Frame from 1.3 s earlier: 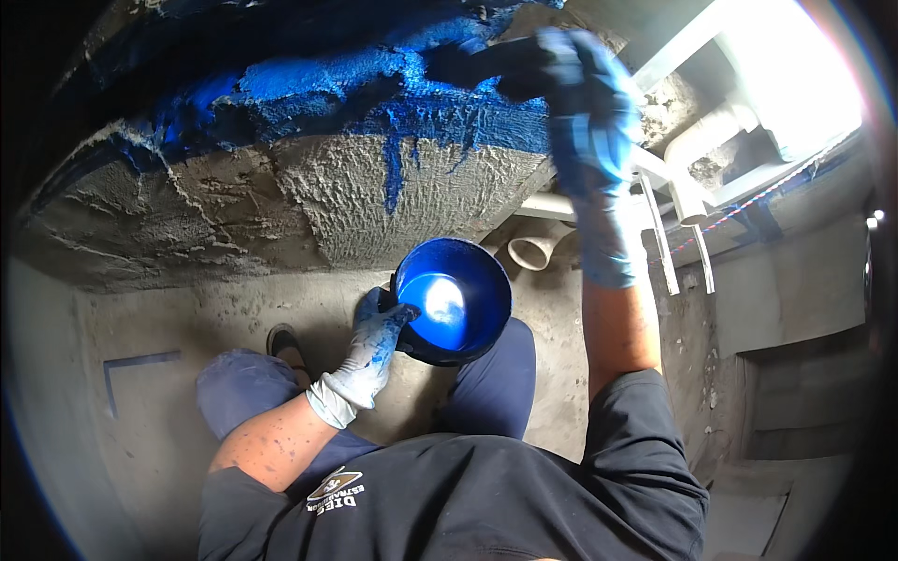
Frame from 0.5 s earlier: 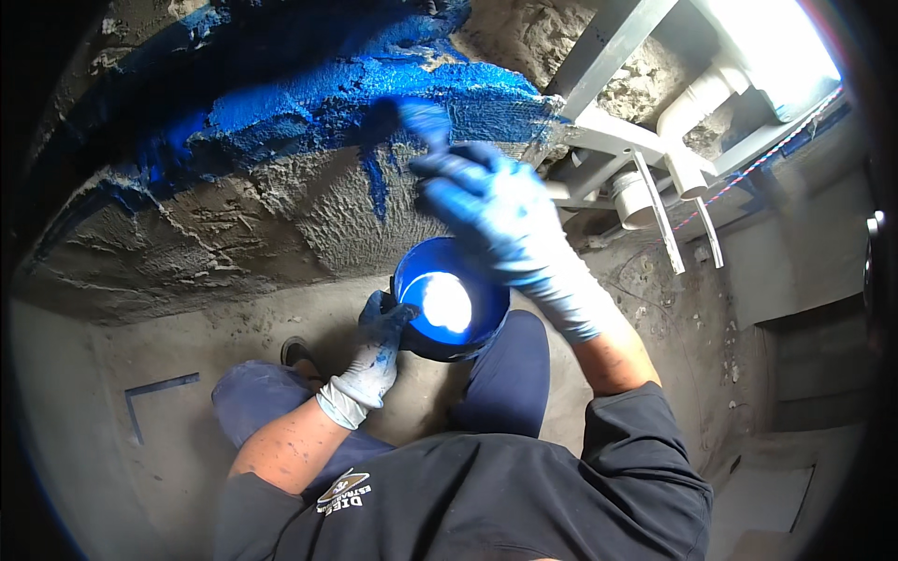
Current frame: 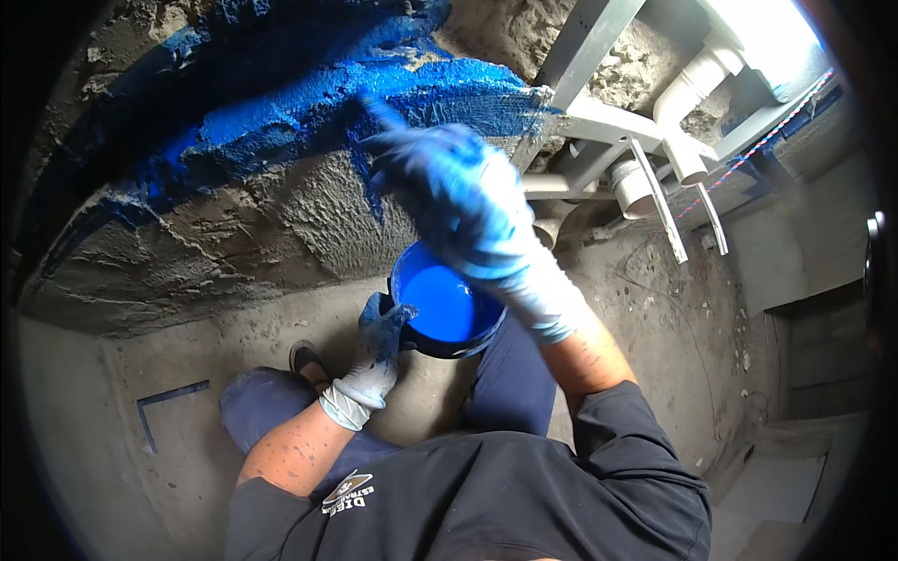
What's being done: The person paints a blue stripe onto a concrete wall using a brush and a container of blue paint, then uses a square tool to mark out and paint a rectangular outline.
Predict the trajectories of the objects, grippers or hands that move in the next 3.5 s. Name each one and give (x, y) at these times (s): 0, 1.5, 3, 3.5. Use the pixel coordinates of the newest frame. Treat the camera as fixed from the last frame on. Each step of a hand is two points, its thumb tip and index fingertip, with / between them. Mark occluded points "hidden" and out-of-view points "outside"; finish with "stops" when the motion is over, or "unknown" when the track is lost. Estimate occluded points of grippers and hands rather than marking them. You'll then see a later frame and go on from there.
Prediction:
blue paint bucket: (446, 300) (445, 296) (431, 294) (318, 344)
paint brush: (384, 118) (457, 32) (513, 75) (331, 338)
left hand: (407, 307)/(407, 308) (407, 309)/(397, 301) (393, 312)/(382, 303) (287, 363)/(282, 360)
right hand: (396, 191)/(396, 174) (500, 19)/(483, 4) (614, 83)/(585, 69) (352, 322)/(346, 323)

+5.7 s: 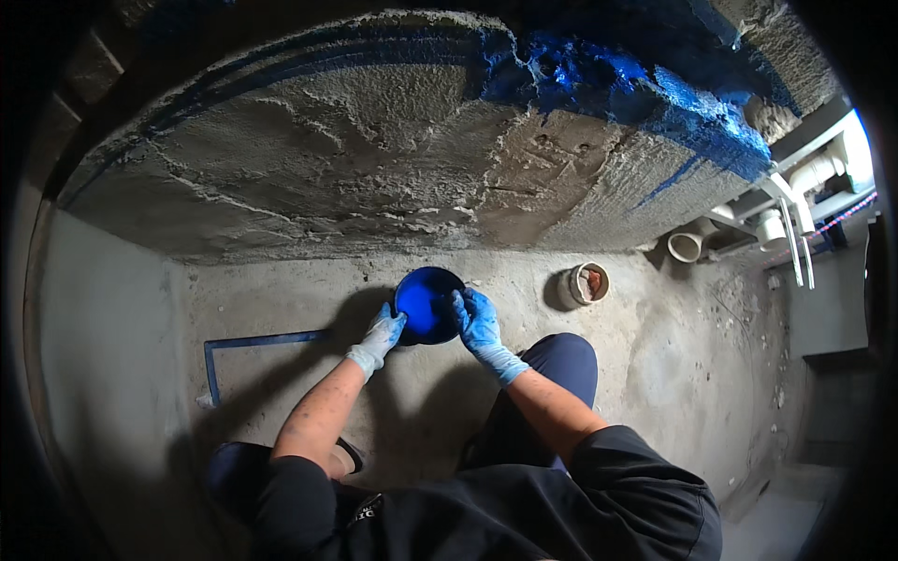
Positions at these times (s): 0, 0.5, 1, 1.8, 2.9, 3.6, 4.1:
blue paint bucket: (429, 306) (382, 298) (365, 298) (343, 319) (399, 272) stops
paint brush: (448, 306) (391, 311) (330, 319) (557, 12) (411, 13) (408, 284) (417, 94)
left hand: (405, 314)/(383, 303) (353, 310)/(350, 295) (329, 304)/(329, 288) (308, 338)/(305, 316) (352, 272)/(356, 266) stops
right hand: (452, 299)/(458, 296) (412, 329)/(404, 322) (349, 339)/(343, 323) (579, 76)/(551, 48) (452, 93)/(430, 60) (411, 291)/(413, 279) (446, 218)/(429, 198)

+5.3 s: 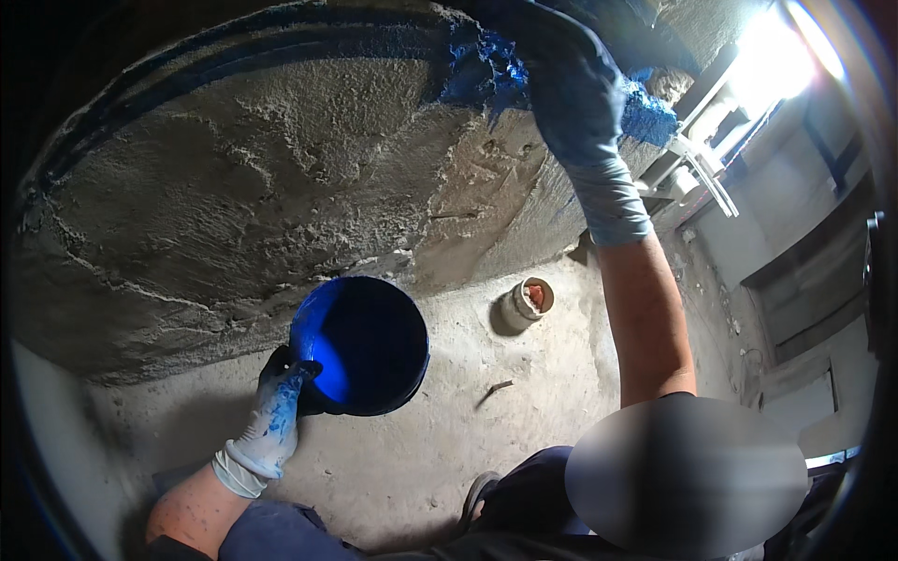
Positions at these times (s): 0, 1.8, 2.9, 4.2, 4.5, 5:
paint brush: hidden (593, 41) (528, 16) hidden (547, 16) (506, 10)
right hand: (529, 48)/(517, 16) (587, 92)/(576, 72) (526, 65)/(504, 36) (496, 52)/(473, 31) (546, 92)/(538, 66) (521, 80)/(495, 55)

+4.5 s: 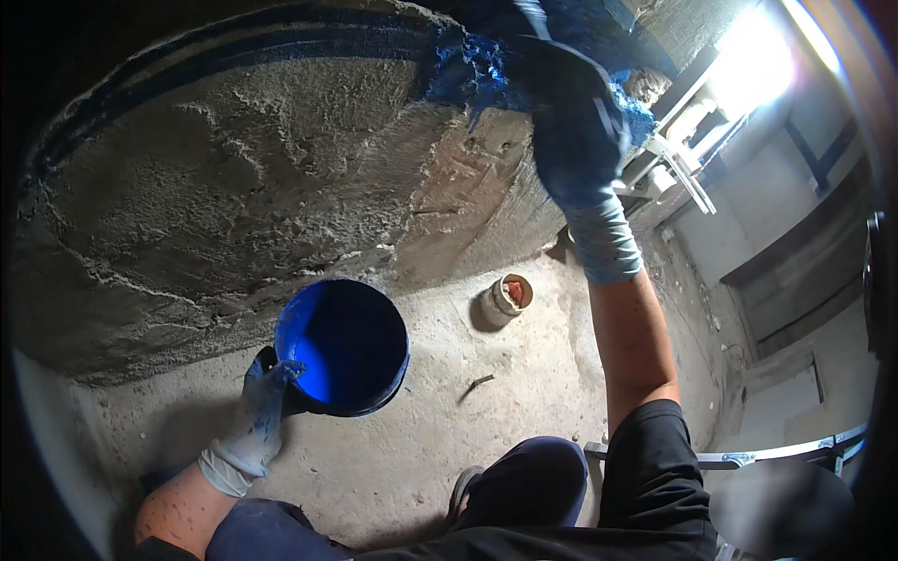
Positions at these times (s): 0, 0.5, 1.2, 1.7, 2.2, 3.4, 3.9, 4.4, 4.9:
blue paint bucket: (341, 348) (347, 347) (343, 348) (336, 342) (323, 343) (309, 338) (314, 338) (300, 343) (279, 328)
paint brush: (530, 20) (493, 13) (396, 3) outside (323, 331) hidden outside (193, 22) (169, 19)
left hand: (292, 363)/(300, 346) (301, 360)/(305, 343) (296, 366)/(297, 358) (296, 358)/(297, 344) (277, 352)/(273, 343) (266, 360)/(267, 352) (275, 353)/(271, 351) (255, 362)/(263, 356) (242, 348)/(247, 341)
right hand: (527, 89)/(520, 64) (504, 78)/(481, 55) (408, 66)/(372, 50) (471, 45)/(431, 13) (318, 334)/(325, 326) (187, 64)/(149, 65) (338, 25)/(288, 13) (224, 89)/(183, 87) (207, 88)/(166, 89)

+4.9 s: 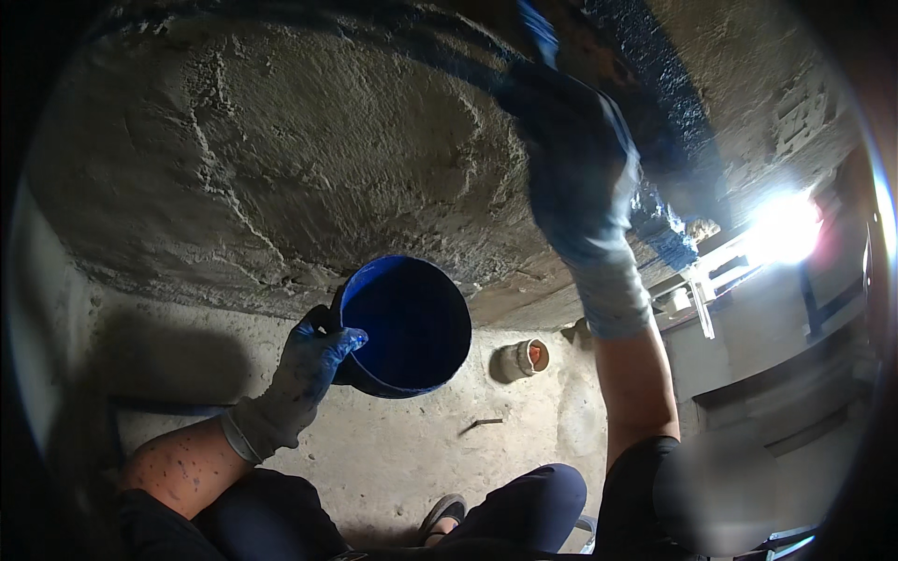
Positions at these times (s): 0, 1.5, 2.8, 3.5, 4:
blue paint bucket: (403, 325) (369, 336) stops
paint brush: (540, 38) outside (598, 65) (414, 327) (453, 316)
left hand: (358, 330)/(356, 324) (324, 341)/(325, 331) (323, 338)/(335, 331) (331, 337)/(323, 327) (317, 338)/(314, 328)
right hand: (524, 122)/(505, 94) (483, 72)/(470, 33) (551, 136)/(549, 119) (439, 306)/(416, 307) (491, 283)/(462, 305)

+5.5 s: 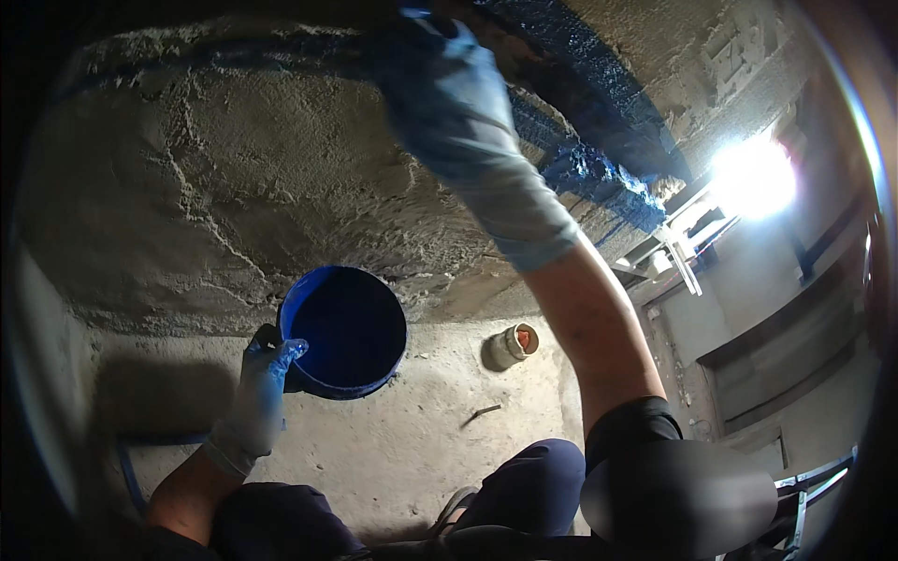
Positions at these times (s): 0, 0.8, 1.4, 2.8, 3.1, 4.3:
blue paint bucket: (342, 331) (324, 311) (295, 323) (285, 346) (281, 349) (325, 323)
paint brush: (415, 17) (367, 183) (347, 313) (425, 33) (354, 22) (361, 304)
left hand: (297, 342)/(300, 332) (294, 319)/(282, 310) (242, 325)/(243, 307) (245, 350)/(238, 342) (233, 353)/(227, 343) (283, 318)/(275, 315)
right hand: (375, 61)/(367, 45) (427, 250)/(399, 254) (354, 298)/(357, 301) (402, 70)/(408, 48) (337, 88)/(342, 64) (378, 301)/(374, 312)

